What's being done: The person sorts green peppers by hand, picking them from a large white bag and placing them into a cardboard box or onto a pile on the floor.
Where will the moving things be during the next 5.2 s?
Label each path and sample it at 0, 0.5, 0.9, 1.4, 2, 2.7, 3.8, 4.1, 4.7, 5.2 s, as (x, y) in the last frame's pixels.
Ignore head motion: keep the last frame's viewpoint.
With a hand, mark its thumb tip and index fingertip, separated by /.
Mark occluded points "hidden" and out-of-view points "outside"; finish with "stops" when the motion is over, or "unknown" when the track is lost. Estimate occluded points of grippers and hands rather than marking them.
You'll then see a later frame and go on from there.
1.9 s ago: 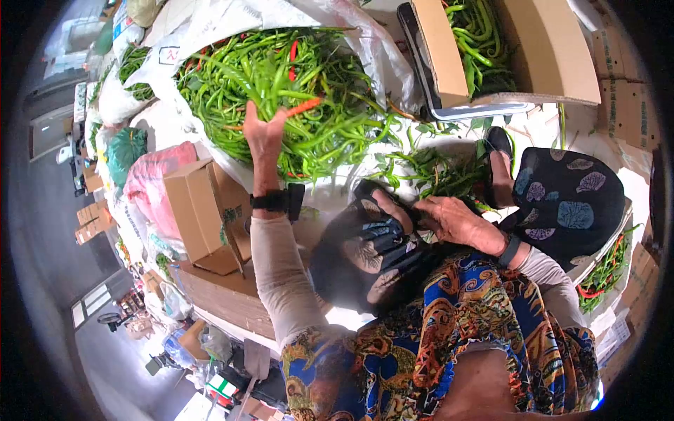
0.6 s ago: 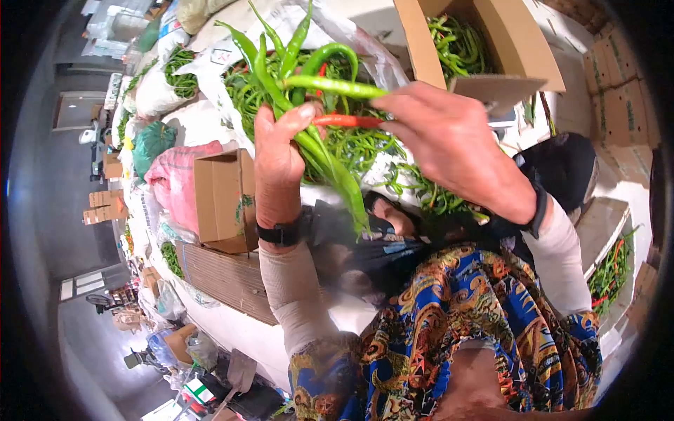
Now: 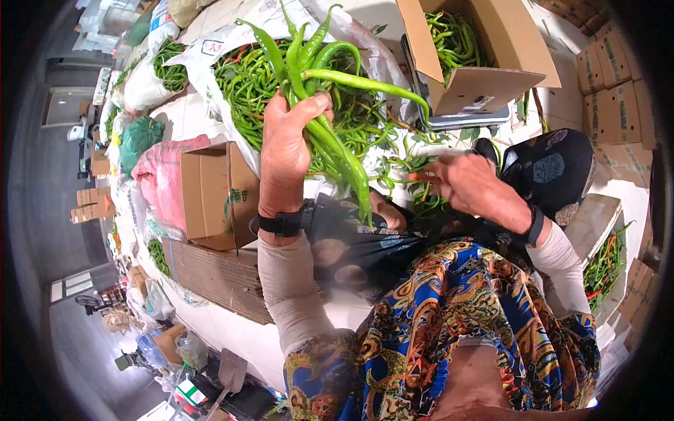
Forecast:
bunch of green peppers: (311, 105) (338, 105) (324, 99) (359, 90) (356, 100) (336, 105) (344, 98) (329, 87) (341, 83) (317, 73)
red pepper: (423, 177) (433, 210) stops
long green pepper: (369, 83) (427, 116) (497, 57) (522, 35) hidden hidden hidden hidden hidden hidden
bunch of curved green peppers: hidden hidden hidden hidden hidden hidden (378, 126) (375, 133) (418, 96) (412, 79)
left hand: (324, 100)/(323, 86) (356, 106)/(345, 72) (333, 96)/(333, 78) (365, 87)/(362, 71) (368, 88)/(355, 65) (345, 80)/(338, 70) (339, 77)/(342, 77) (318, 76)/(327, 76) (354, 86)/(354, 72) (333, 77)/(344, 69)
right hand: (441, 175)/(441, 165) (415, 115)/(419, 118) (485, 32)/(472, 39) (526, 14)/(503, 13) (374, 125)/(384, 134) (447, 157)/(451, 157) (380, 161)/(373, 146) (377, 158)/(379, 149) (404, 107)/(392, 106) (407, 84)/(387, 82)

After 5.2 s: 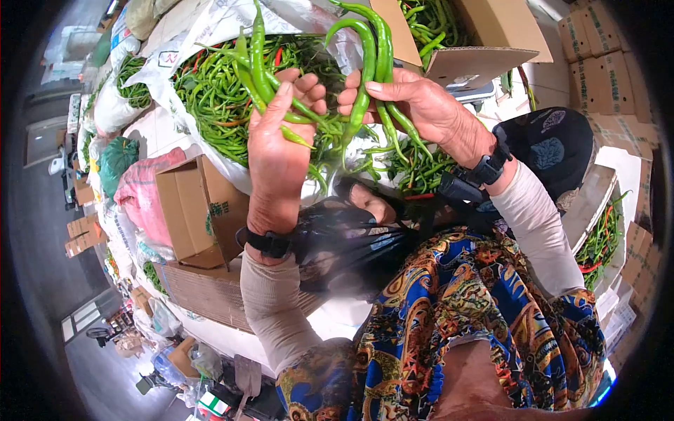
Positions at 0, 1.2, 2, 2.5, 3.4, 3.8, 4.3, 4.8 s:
bunch of green peppers: (263, 84) (268, 69) (324, 77) (367, 52) (458, 24) hidden hidden hidden
bunch of curved green peppers: (377, 74) (417, 72) hidden hidden hidden hidden hidden hidden
bunch of green peppers: hidden hidden hidden hidden hidden hidden (308, 176) (295, 187)
left hand: (281, 87)/(295, 73) (290, 85)/(299, 71) (328, 86)/(362, 82) (361, 110)/(351, 97) (256, 87)/(275, 74) (274, 159)/(277, 150) (315, 178)/(309, 180) (299, 189)/(297, 185)
right hand: (371, 82)/(347, 80) (415, 86)/(381, 77) (331, 63)/(333, 80) (356, 59)/(351, 56) outside (449, 61)/(434, 53) (401, 192)/(397, 181) (403, 189)/(400, 182)

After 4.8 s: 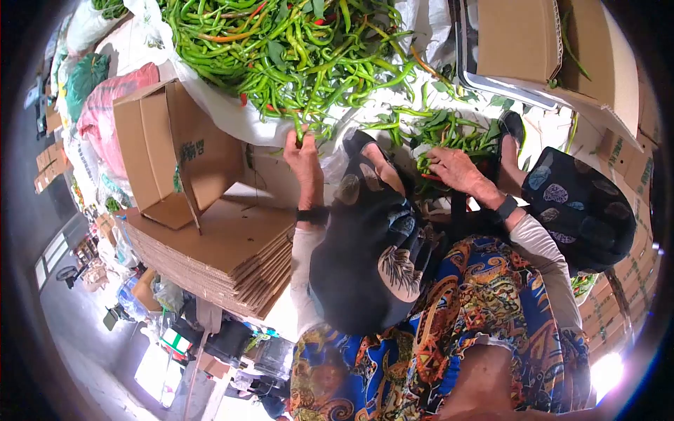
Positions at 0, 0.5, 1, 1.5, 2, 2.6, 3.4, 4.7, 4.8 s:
bunch of green peppers: (301, 131) (321, 117) (368, 131) (397, 106) (389, 79) (311, 75) (459, 155) (499, 165) (491, 161)
long wavy green pepper: hidden hidden hidden hidden (423, 57) (476, 58) (580, 130) (599, 174) (615, 157)
left hand: (306, 135)/(304, 128) (357, 106)/(352, 93) (350, 144)/(347, 124) (396, 122)/(392, 106) (404, 99)/(400, 86) (332, 80)/(333, 60) (512, 148)/(512, 80) (543, 148)/(541, 132) (543, 159)/(538, 131)
right hand: (433, 167)/(430, 156) (435, 171)/(430, 158) (430, 174)/(430, 163) (448, 101)/(444, 89) (434, 62)/(436, 50) (477, 66)/(473, 65) (588, 151)/(564, 135) (614, 136)/(585, 101) (618, 134)/(598, 100)

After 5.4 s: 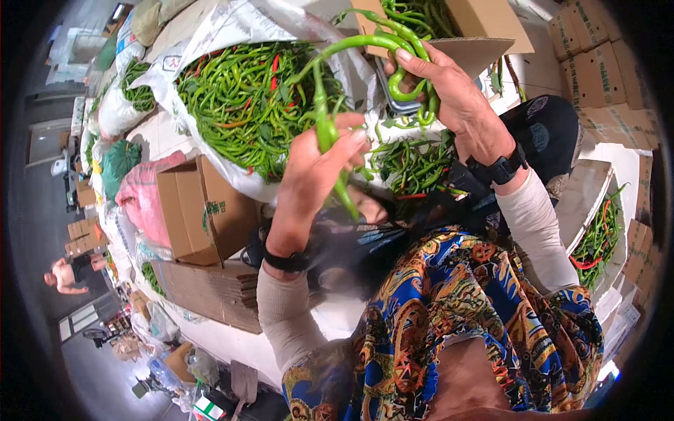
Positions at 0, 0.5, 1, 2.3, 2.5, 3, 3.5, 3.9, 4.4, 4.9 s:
bunch of green peppers: (331, 142) (297, 146) (312, 135) (354, 119) (365, 97) hidden hidden hidden hidden hidden
long wavy green pepper: (423, 58) (472, 13) hidden hidden hidden hidden hidden hidden hidden hidden
orange-tipped green pepper: hidden hidden hidden hidden hidden hidden (328, 126) (338, 136) (351, 132) (387, 139)
orange and green pepper: hidden hidden hidden hidden hidden hidden (335, 147) (344, 150) (353, 142) (399, 144)
left hand: (355, 131)/(358, 122) (274, 110)/(310, 86) (288, 101)/(325, 92) (312, 103)/(324, 85) (289, 95)/(307, 80) (248, 154)/(251, 141) (301, 142)/(295, 134) (318, 151)/(319, 144) (338, 159)/(336, 153) (332, 135)/(333, 126)
right hand: (397, 58)/(382, 47) outside (339, 138)/(346, 107) (365, 140)/(345, 140) (370, 119)/(354, 115) (409, 57)/(405, 18) (379, 174)/(372, 164) (386, 190)/(384, 184) (363, 171)/(364, 175) (378, 151)/(380, 151)

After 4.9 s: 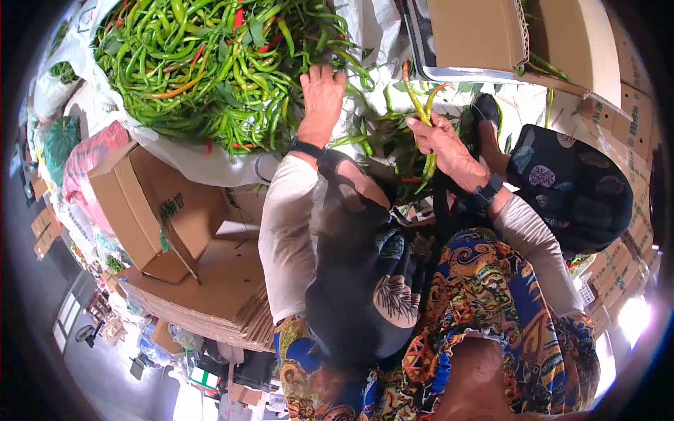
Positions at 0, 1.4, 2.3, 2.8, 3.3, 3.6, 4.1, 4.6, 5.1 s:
orange-tipped green pepper: (417, 105) (362, 96) (341, 161) (369, 196) hidden hidden hidden (387, 127) (387, 127)
orange and green pepper: (430, 114) (400, 158) (492, 84) (595, 115) (506, 141) (487, 158) (490, 174) (601, 91) hidden
thick green pepper: hidden (356, 93) (522, 80) (619, 154) (574, 138) (533, 157) (531, 179) (642, 125) hidden
left hand: (335, 87)/(338, 75) (382, 135)/(376, 114) (454, 338)/(466, 292) (497, 335)/(514, 315) (566, 192)/(551, 166) (543, 181)/(535, 150) (537, 160)/(530, 119) (563, 250)/(553, 150) (255, 173)/(250, 151)
right hand: (411, 125)/(412, 124) (397, 146)/(383, 126) (524, 148)/(495, 104) (608, 172)/(631, 122) (537, 191)/(577, 175) (538, 206)/(520, 141) (541, 201)/(507, 182) (639, 149)/(624, 102) (623, 133)/(609, 79)

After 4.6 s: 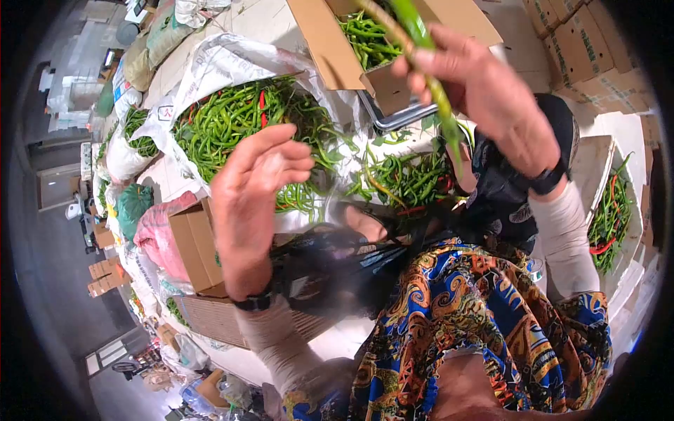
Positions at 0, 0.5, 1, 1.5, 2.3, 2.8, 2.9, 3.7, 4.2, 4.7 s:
small curled green pepper: hidden hidden (342, 196) (353, 186) (345, 189) (340, 191) (344, 192) (364, 187) (376, 185) (359, 186)
left hand: (273, 155)/(283, 129) (269, 213)/(268, 202) (338, 209)/(334, 199) (349, 191)/(353, 182) (341, 195)/(348, 197) (338, 197)/(342, 198) (340, 197)/(345, 199) (383, 175)/(386, 164) (377, 201)/(378, 193) (358, 194)/(360, 194)
right hand: (417, 54)/(394, 44) (361, 72)/(355, 55) (401, 203)/(395, 199) (415, 197)/(411, 195) (372, 169)/(368, 177) (400, 192)/(396, 169) (384, 190)/(373, 168) (393, 39)/(386, 14) (423, 156)/(417, 152) (425, 154)/(428, 146)

